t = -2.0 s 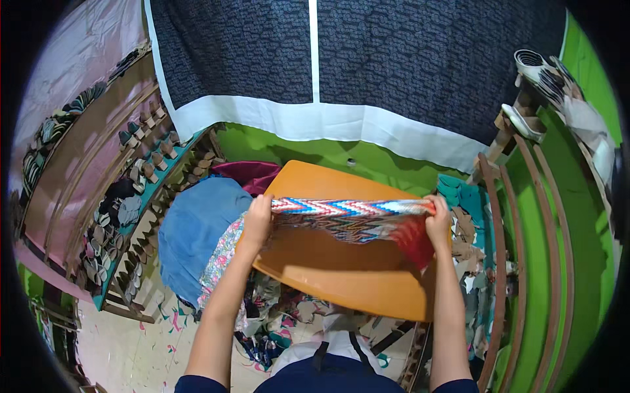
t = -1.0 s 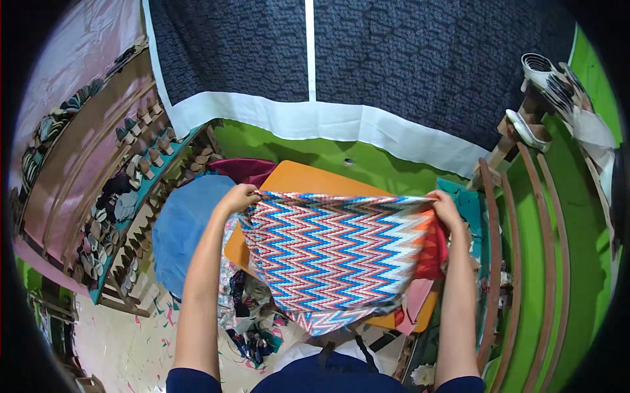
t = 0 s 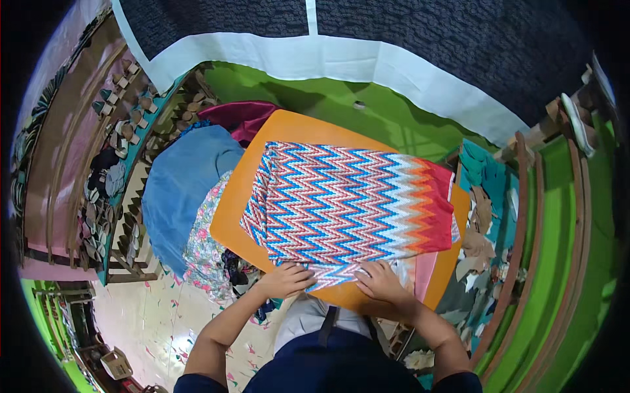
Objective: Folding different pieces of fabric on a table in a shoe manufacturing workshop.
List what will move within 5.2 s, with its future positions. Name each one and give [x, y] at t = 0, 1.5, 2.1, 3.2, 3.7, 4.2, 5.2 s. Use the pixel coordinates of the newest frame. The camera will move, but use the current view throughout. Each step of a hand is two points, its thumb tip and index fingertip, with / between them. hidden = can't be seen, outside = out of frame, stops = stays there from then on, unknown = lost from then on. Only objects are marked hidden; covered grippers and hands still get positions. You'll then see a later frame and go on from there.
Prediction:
multicolored zigzag-patterned fabric: [346, 211] [353, 206] [352, 209] [347, 206] [337, 210] [348, 214] [350, 239]
left hand: [304, 291]/[316, 280] [358, 280]/[363, 271] [357, 281]/[358, 276] [243, 234]/[240, 237] [268, 259]/[269, 254] [295, 276]/[299, 266] [281, 284]/[281, 278]
right hand: [362, 284]/[359, 271] [409, 269]/[411, 266] [413, 277]/[418, 260] [298, 219]/[302, 216] [290, 279]/[291, 274] [371, 279]/[372, 259] [409, 280]/[398, 275]

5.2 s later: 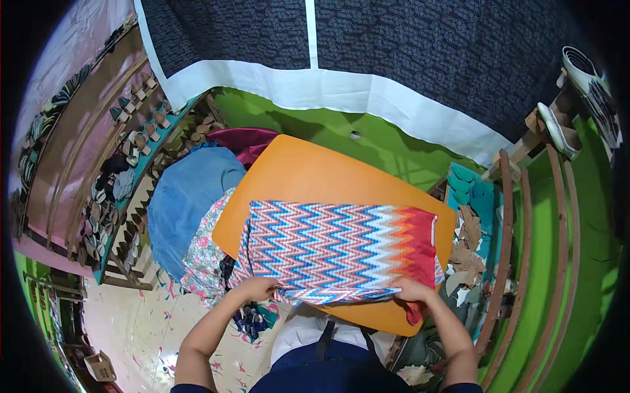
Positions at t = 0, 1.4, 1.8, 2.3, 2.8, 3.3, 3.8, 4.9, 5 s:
multicolored zigzag-patterned fabric: [340, 252] [334, 236] [331, 237] [326, 235] [318, 230] [327, 231] [333, 244] [377, 237] [377, 232]
left hand: [273, 291]/[274, 285] [258, 226]/[252, 211] [313, 253]/[314, 236] [249, 252]/[238, 250] [242, 259]/[239, 260] [236, 258]/[242, 233] [250, 251]/[261, 242] [382, 235]/[383, 220] [373, 264]/[378, 244]
right hand: [397, 292]/[386, 287] [408, 227]/[413, 216] [349, 244]/[348, 229] [324, 254]/[326, 238] [279, 267]/[275, 257] [251, 261]/[253, 245] [289, 259]/[279, 256] [428, 252]/[425, 250] [428, 249]/[431, 247]

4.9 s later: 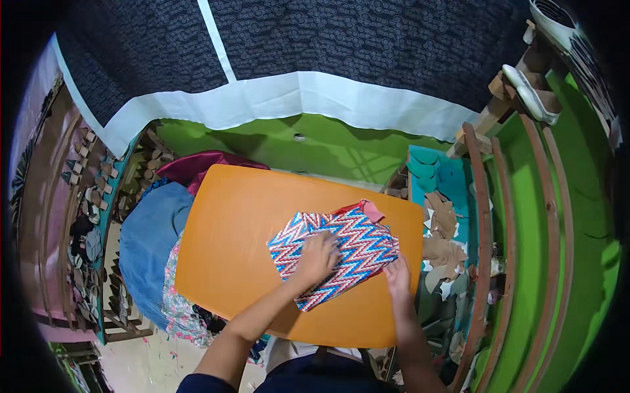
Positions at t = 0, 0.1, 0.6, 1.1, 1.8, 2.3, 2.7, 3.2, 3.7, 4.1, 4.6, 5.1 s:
multicolored zigzag-patterned fabric: [340, 253] [338, 247] [323, 266] [328, 271] [327, 273] [330, 271] [325, 267] [325, 268] [317, 267] [325, 268] [333, 273] [341, 273]
left hand: [340, 255]/[339, 238] [338, 285]/[339, 264] [297, 307]/[306, 293] [308, 249]/[308, 239] [309, 259]/[307, 253] [307, 248]/[305, 244] [322, 263]/[320, 246] [281, 260]/[269, 255] [271, 268]/[270, 257] [272, 244]/[265, 241] [327, 238]/[329, 235] [348, 237]/[344, 228]
right hand: [400, 255]/[397, 252] [399, 252]/[403, 248] [354, 251]/[351, 244] [337, 239]/[339, 225] [325, 246]/[322, 242] [335, 247]/[334, 240] [336, 260]/[336, 243] [349, 269]/[360, 250] [262, 290]/[280, 266] [271, 279]/[275, 253] [342, 290]/[338, 260] [365, 280]/[363, 269]

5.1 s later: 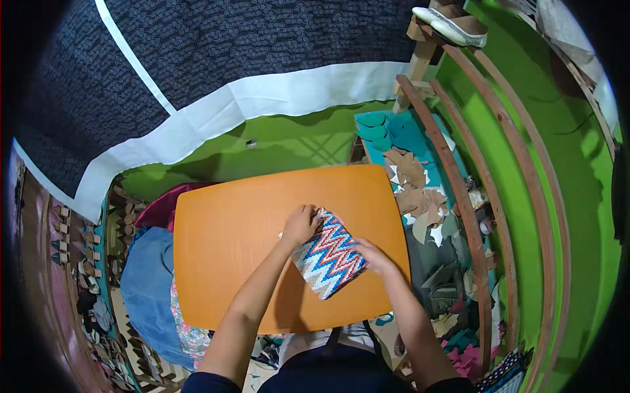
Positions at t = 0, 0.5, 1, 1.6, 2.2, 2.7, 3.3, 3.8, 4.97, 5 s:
multicolored zigzag-patterned fabric: [328, 253] [331, 253] [325, 255] [331, 250] [324, 266] [328, 271] [320, 267] [325, 285] outside outside
left hand: [321, 217]/[315, 211] [308, 227]/[287, 217] [294, 264]/[279, 259] [313, 272]/[298, 254] [308, 285]/[298, 260] [317, 295]/[308, 269] [301, 288]/[296, 271] [306, 300]/[315, 295] outside outside
right hand: [352, 252]/[347, 242] [345, 236]/[354, 219] [347, 244]/[352, 231] [339, 261]/[358, 245] [339, 285]/[349, 274] [351, 256]/[365, 241] [340, 291]/[360, 284] [337, 308]/[331, 298] outside outside

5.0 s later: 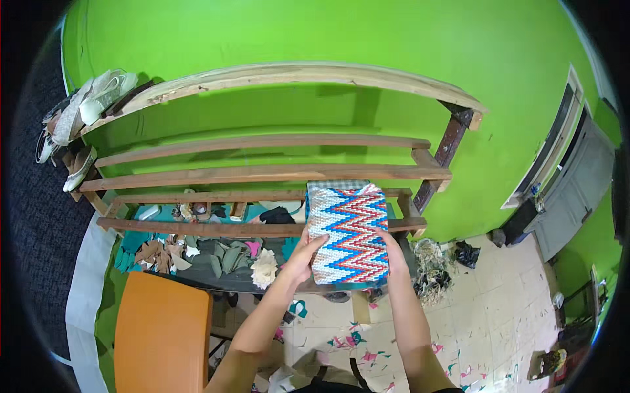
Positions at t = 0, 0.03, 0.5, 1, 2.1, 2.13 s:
multicolored zigzag-patterned fabric: [348, 234] [349, 235] [355, 236] [348, 219] [343, 217] [343, 217]
left hand: [326, 237]/[322, 223] [329, 235]/[324, 222] [334, 217]/[342, 219] [325, 194]/[322, 188] [342, 202]/[338, 187] [341, 203]/[337, 189]
right hand: [376, 233]/[365, 229] [378, 231]/[367, 228] [377, 217]/[371, 213] [366, 197]/[366, 186] [345, 203]/[347, 190] [346, 204]/[347, 191]

